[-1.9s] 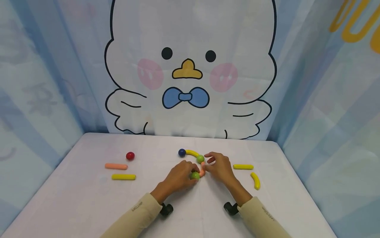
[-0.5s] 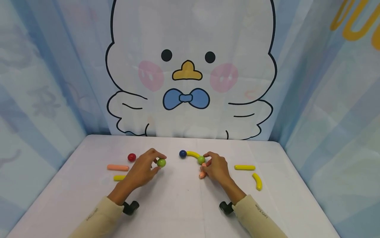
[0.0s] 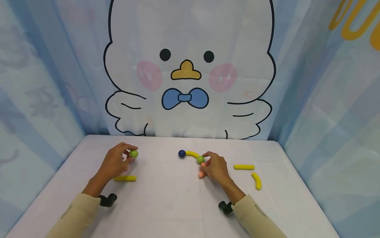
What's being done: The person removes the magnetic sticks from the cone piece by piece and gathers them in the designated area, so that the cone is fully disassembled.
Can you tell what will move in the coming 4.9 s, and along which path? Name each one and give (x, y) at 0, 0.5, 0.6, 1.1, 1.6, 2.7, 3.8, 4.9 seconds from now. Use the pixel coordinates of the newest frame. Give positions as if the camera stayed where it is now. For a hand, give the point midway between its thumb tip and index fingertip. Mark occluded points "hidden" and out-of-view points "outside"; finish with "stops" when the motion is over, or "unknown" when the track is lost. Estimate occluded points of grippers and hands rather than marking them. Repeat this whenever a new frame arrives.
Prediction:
green ball: (134, 154) (122, 156) (121, 157) stops
pink curved stick: (203, 171) (203, 171) (203, 171) (203, 171) (203, 172) (201, 174) (241, 178) hidden
green ball: (201, 160) (201, 160) (201, 160) (201, 160) (201, 160) (197, 162) (193, 165) (187, 166)
yellow curved stick: (192, 153) (192, 153) (192, 153) (192, 153) (192, 153) (193, 158) (191, 160) (195, 161)
dark blue ball: (182, 154) (182, 154) (182, 154) (182, 154) (182, 154) hidden (180, 151) (192, 152)
left hand: (138, 154) (125, 155) (125, 157) (124, 156) (152, 151) (198, 162) (197, 165) (192, 167)
right hand: (203, 161) (202, 161) (202, 161) (202, 161) (202, 161) (201, 169) (239, 171) (228, 166)

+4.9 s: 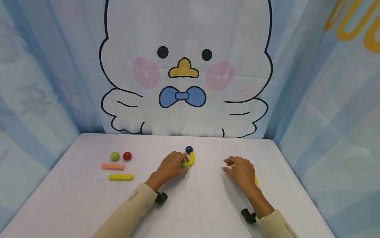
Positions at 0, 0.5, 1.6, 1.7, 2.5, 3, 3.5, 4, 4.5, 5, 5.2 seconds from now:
green ball: (185, 165) (184, 166) (179, 166) (176, 165) (147, 157) (142, 158) stops
yellow curved stick: (192, 159) (193, 160) (193, 163) (193, 163) (194, 163) (194, 163) (194, 164) (194, 164) (194, 170) (193, 174) (195, 175)
dark blue ball: (189, 150) (191, 151) (191, 153) (191, 153) (191, 153) (191, 153) (190, 154) (189, 154) (186, 160) (184, 163) (184, 163)
left hand: (190, 165) (190, 166) (183, 166) (180, 165) (151, 157) (147, 158) (153, 155) (179, 158) (187, 161) stops
right hand: (225, 164) (200, 155) (193, 154) (193, 154) (193, 154) (193, 154) (193, 154) (194, 158) (192, 165) (191, 170) (194, 171)

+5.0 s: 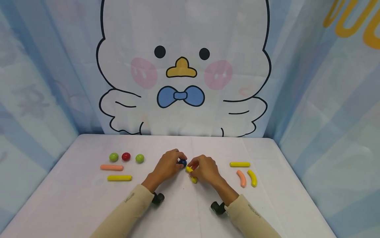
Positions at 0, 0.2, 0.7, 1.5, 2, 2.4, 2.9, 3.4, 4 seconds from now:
yellow curved stick: (192, 174) (194, 175) (210, 175) (232, 176) stops
dark blue ball: (183, 163) (183, 163) (183, 163) (183, 163) (182, 165) (177, 164) (162, 160) (139, 154) (105, 153)
left hand: (186, 163) (186, 163) (186, 163) (186, 163) (186, 165) (181, 164) (166, 160) (143, 154) (112, 153)
right hand: (190, 170) (193, 171) (207, 171) (230, 172) stops

